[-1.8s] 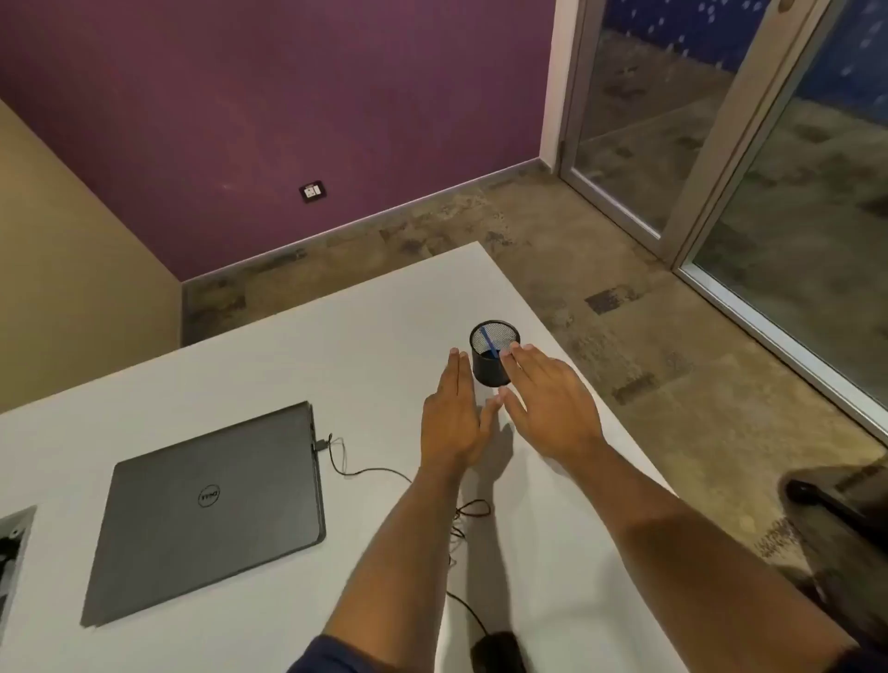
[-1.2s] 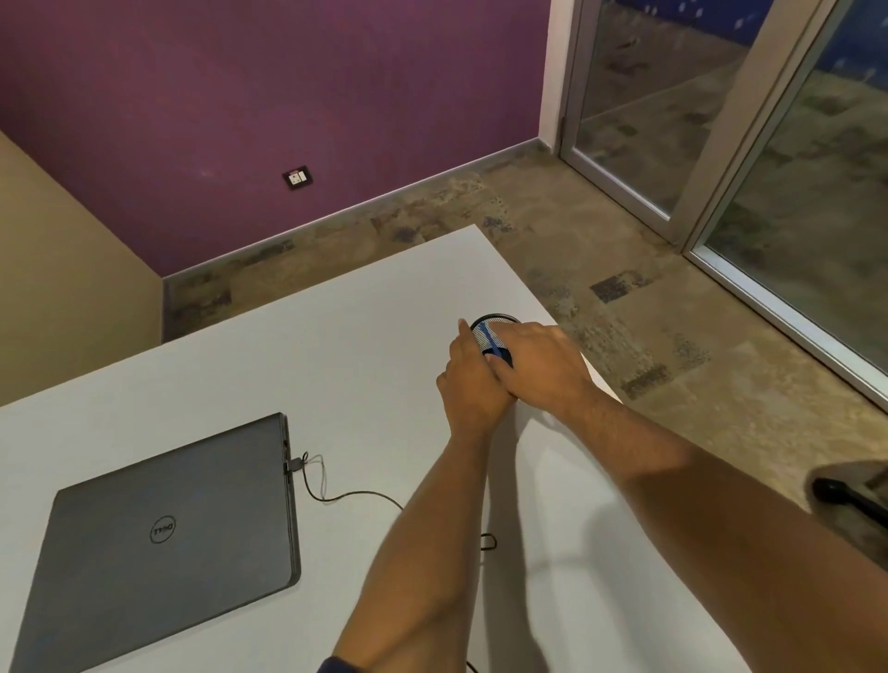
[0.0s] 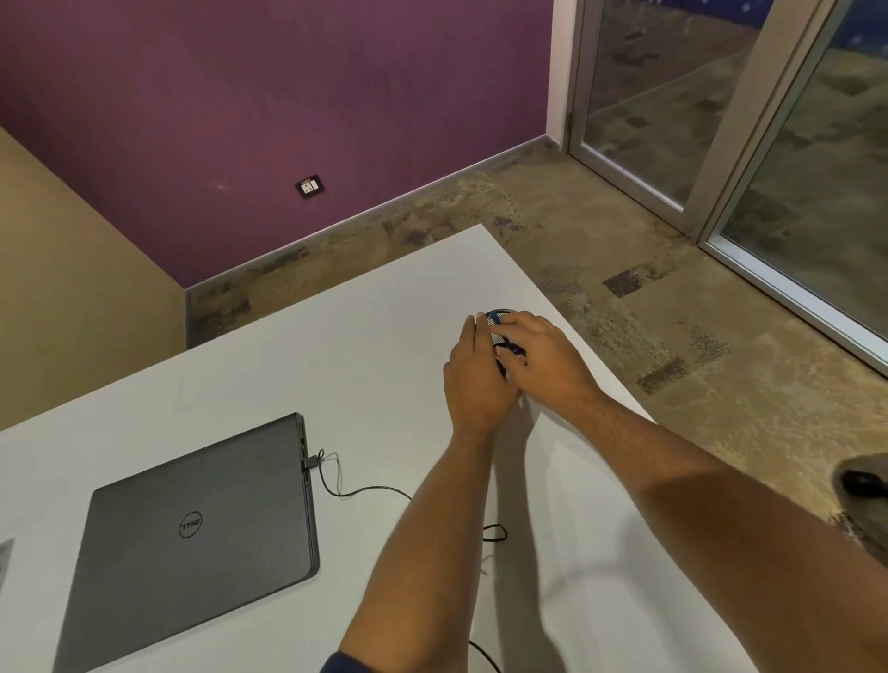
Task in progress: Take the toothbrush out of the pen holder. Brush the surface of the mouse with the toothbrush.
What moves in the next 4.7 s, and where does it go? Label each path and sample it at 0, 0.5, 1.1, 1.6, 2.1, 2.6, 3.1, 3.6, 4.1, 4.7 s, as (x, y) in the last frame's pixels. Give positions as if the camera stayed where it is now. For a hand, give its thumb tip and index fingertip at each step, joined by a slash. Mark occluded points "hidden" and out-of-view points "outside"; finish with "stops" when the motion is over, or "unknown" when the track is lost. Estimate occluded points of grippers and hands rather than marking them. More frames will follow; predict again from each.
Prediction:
blue toothbrush: (495, 322) (515, 357) (531, 659) outside outside outside outside outside outside outside
left hand: (511, 349)/(483, 315) (508, 385)/(519, 360) (523, 648)/(521, 644) outside outside outside outside outside outside outside
right hand: (500, 349)/(491, 323) (517, 373)/(522, 352) (546, 671)/(537, 664) outside outside outside outside outside outside outside

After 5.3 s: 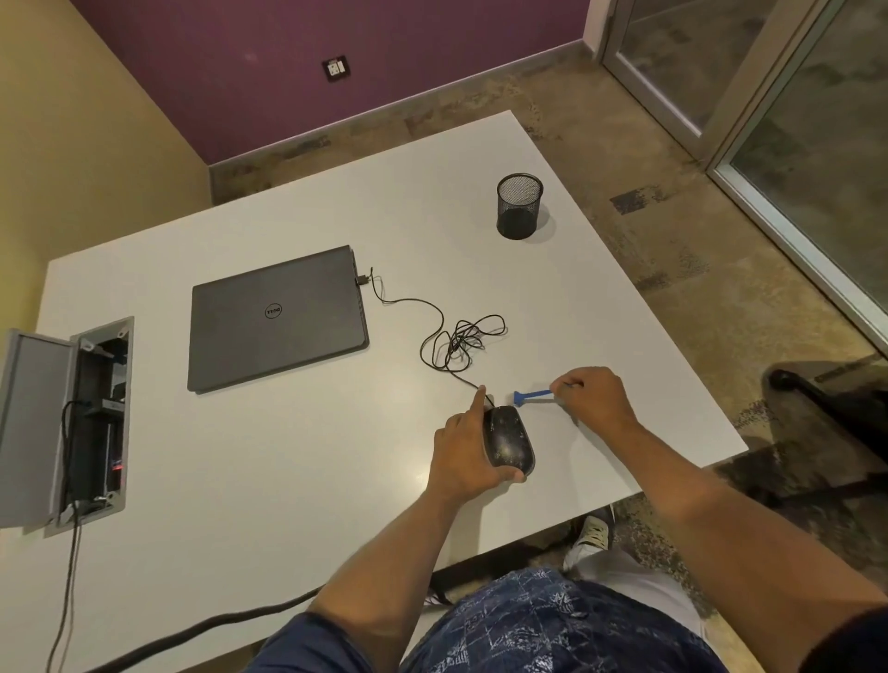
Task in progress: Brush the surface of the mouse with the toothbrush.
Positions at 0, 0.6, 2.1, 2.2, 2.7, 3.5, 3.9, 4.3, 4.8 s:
blue toothbrush: (541, 394) (540, 409) (551, 428) (555, 422) (560, 427) (538, 419) (535, 416) (562, 417) (539, 415)
right hand: (561, 389)/(553, 393) (569, 408)/(564, 411) (575, 420)/(572, 425) (578, 419)/(575, 424) (583, 425)/(580, 432) (561, 416)/(555, 418) (559, 412)/(554, 415) (590, 415)/(581, 419) (563, 409)/(553, 413)

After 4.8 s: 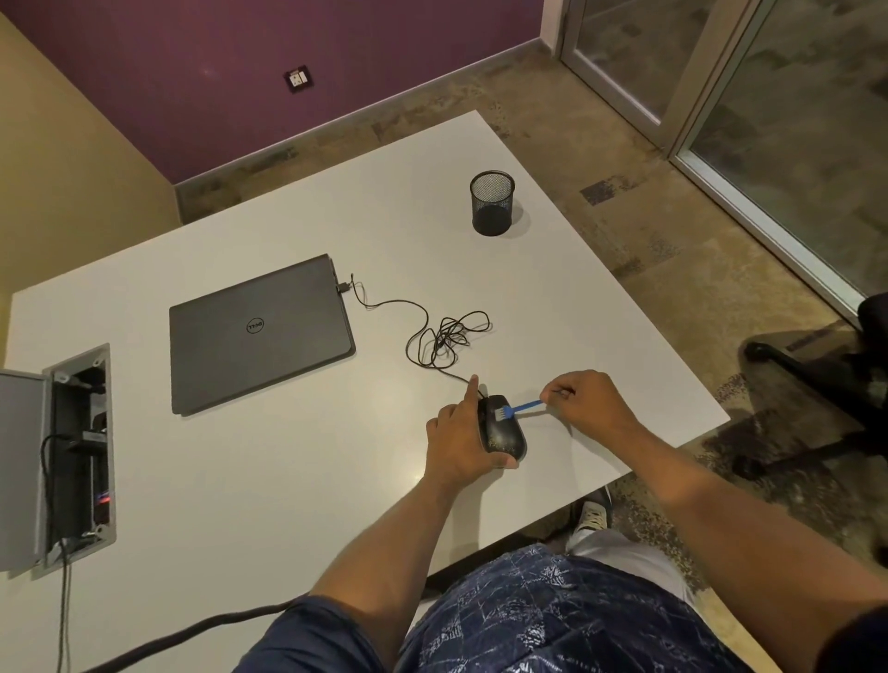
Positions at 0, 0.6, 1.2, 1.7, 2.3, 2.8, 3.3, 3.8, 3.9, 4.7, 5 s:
blue toothbrush: (530, 405) (542, 407) (551, 422) (532, 406) (546, 406) (533, 410) (542, 415) (542, 405) (542, 406) (542, 423) (543, 420)
right hand: (553, 397)/(544, 401) (565, 401)/(559, 407) (573, 415)/(567, 420) (553, 397)/(551, 405) (564, 398)/(561, 403) (553, 403)/(554, 416) (565, 408)/(563, 415) (564, 401)/(562, 406) (561, 401)/(559, 406) (568, 414)/(564, 421) (565, 412)/(563, 421)

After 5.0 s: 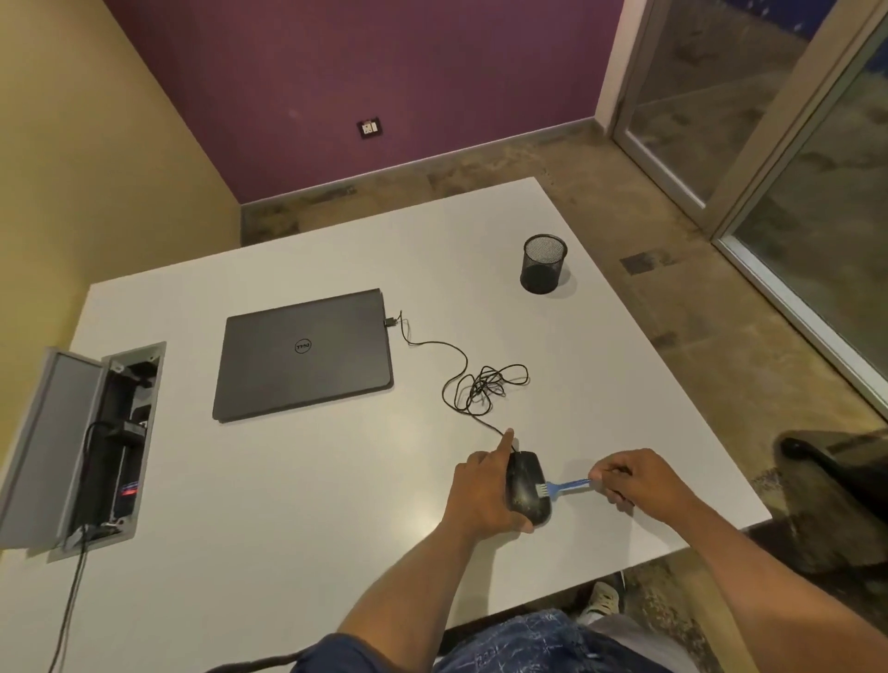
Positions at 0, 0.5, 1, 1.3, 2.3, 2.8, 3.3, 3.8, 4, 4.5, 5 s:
blue toothbrush: (574, 484) (577, 482) (571, 477) (572, 487) (564, 486) (559, 472) (564, 475) (560, 474) (563, 474) (559, 465) (565, 465)
right hand: (598, 480)/(596, 489) (610, 480)/(602, 489) (598, 476)/(596, 485) (597, 481)/(597, 491) (596, 483)/(596, 495) (587, 466)/(585, 477) (596, 472)/(590, 478) (589, 470)/(586, 477) (594, 474)/(590, 480) (591, 464)/(590, 481) (601, 474)/(597, 485)

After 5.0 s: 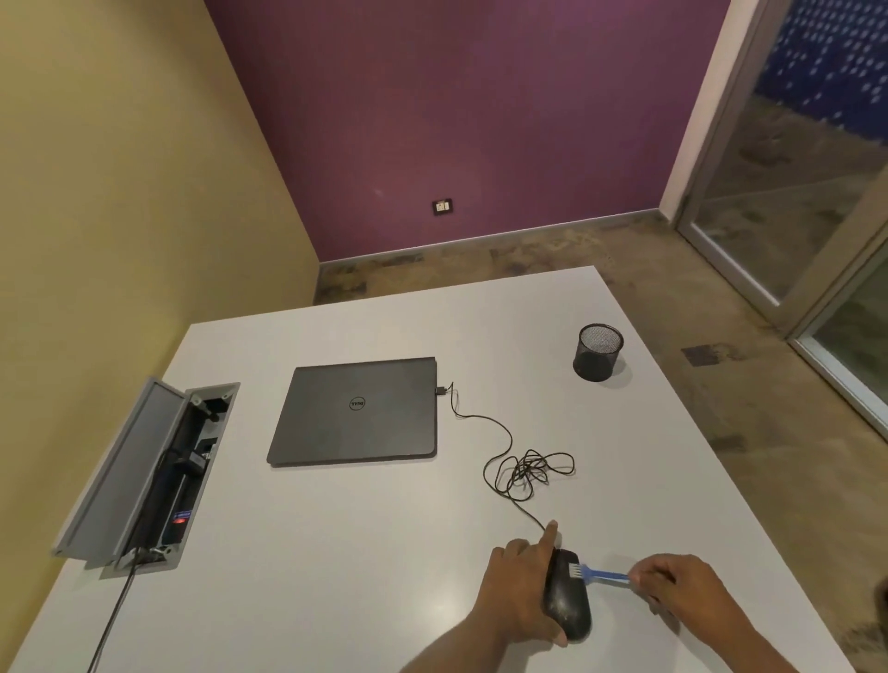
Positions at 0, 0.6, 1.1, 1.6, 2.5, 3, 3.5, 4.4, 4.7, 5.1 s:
blue toothbrush: (610, 576) (615, 578) (614, 561) (615, 599) (612, 605) (610, 631) (624, 612) (603, 639) (617, 636) (605, 656)
left hand: (568, 647)/(553, 526) (561, 632)/(555, 523) (568, 646)/(554, 525) (571, 651)/(553, 527) (570, 649)/(551, 526) (563, 642)/(548, 522) (555, 634)/(548, 522) (552, 619)/(549, 522) stops
right hand: (651, 594)/(646, 607) (651, 591)/(655, 609) (637, 573)/(640, 594) (663, 621)/(656, 632) (650, 614)/(649, 628) (641, 624)/(634, 634) (654, 621)/(653, 632) (629, 642)/(624, 645) (648, 645)/(642, 647) (631, 651)/(624, 656)

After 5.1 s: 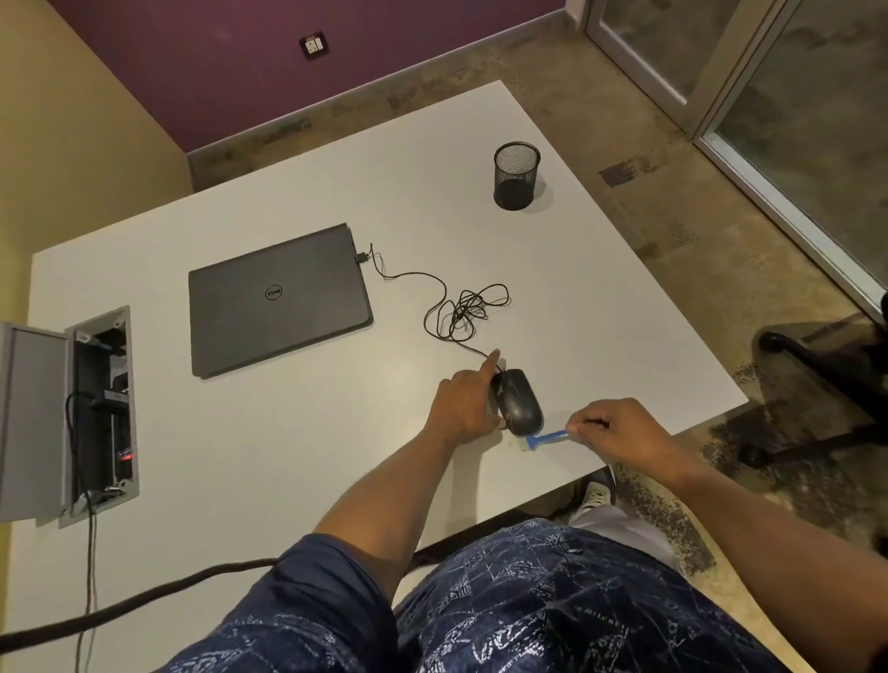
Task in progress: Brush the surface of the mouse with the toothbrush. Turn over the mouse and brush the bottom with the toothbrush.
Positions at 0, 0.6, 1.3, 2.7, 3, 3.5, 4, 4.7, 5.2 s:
blue toothbrush: (554, 437) (574, 415) (544, 390) (482, 383) (484, 381) (484, 379) (483, 366) (488, 380) (492, 394)
left hand: (506, 426)/(493, 351) (505, 426)/(493, 352) (500, 390)/(488, 374) (478, 396)/(477, 411) (480, 385)/(472, 397) (480, 380)/(473, 385) (478, 369)/(466, 375) (479, 382)/(471, 398) (485, 392)/(471, 402)
right hand: (574, 427)/(568, 432) (598, 414)/(596, 418) (566, 394)/(564, 401) (520, 429)/(518, 372) stops

